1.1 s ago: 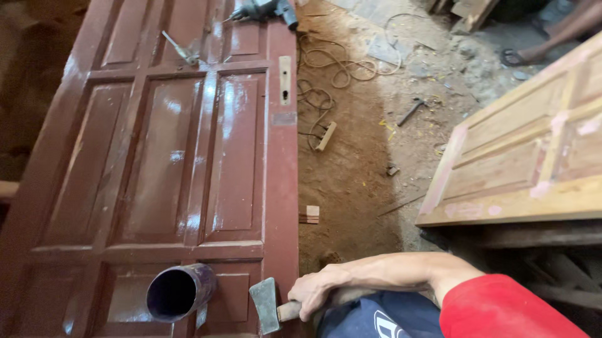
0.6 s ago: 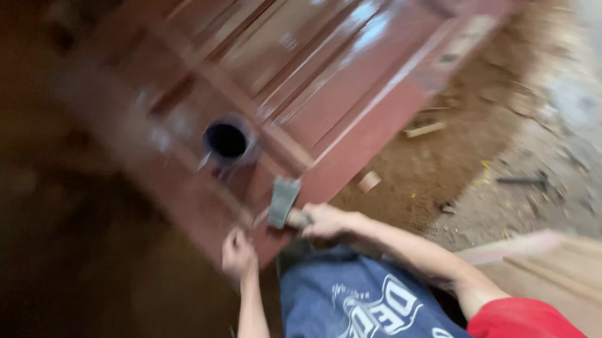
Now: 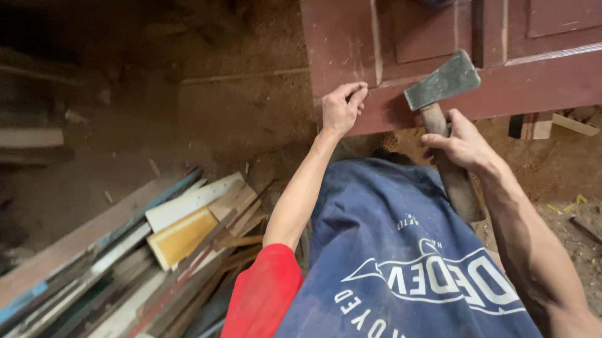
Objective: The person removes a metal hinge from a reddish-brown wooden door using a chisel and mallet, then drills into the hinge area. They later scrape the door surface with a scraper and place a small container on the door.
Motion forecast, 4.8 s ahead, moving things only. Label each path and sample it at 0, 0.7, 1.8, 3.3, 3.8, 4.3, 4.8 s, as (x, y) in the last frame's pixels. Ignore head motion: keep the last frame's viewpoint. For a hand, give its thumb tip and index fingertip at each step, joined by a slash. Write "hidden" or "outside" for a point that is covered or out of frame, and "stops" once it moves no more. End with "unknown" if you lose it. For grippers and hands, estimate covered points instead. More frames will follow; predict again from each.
hatchet with wooden handle: (435, 108) (437, 99) (405, 103) (428, 97) (436, 99) (410, 94) (384, 86)
small metal nail punch: (362, 87) (382, 84) hidden hidden hidden (341, 93) (343, 89)
left hand: (364, 87)/(364, 83) (379, 87)/(379, 82) (377, 99)/(385, 96) (366, 94)/(363, 92) (375, 96)/(371, 92) (337, 92)/(337, 90) (341, 86)/(338, 84)
right hand: (422, 135)/(433, 122) (419, 129)/(437, 109) (416, 137)/(423, 122) (427, 127)/(436, 105) (433, 128)/(442, 111) (412, 120)/(416, 91) (390, 114)/(400, 95)

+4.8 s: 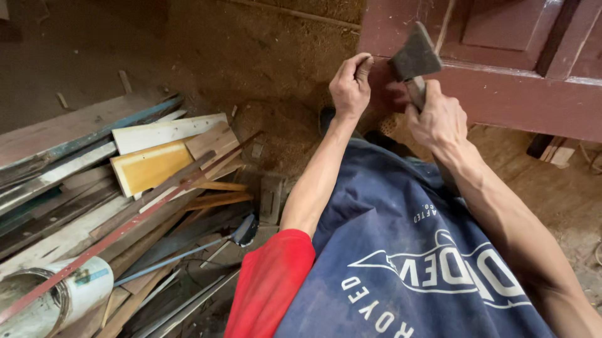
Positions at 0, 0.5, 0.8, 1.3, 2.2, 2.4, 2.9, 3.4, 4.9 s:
hatchet with wooden handle: (415, 70) (396, 70) (390, 67) (394, 70) (412, 81) (397, 73) (425, 79) (404, 86) (401, 89)
left hand: (370, 56)/(366, 52) (370, 63)/(369, 56) (370, 64)/(369, 57) (367, 69)/(367, 59) (375, 69)/(373, 63) (374, 71)/(374, 62) (377, 63)/(372, 58) (373, 71)/(372, 66) (372, 84)/(378, 73)
right hand: (413, 105)/(428, 86) (401, 100)/(412, 87) (400, 95)/(412, 84) (397, 98)/(407, 85) (410, 108)/(420, 83) (402, 105)/(414, 89) (424, 112)/(436, 93) (411, 117)/(424, 96) (411, 117)/(422, 104)

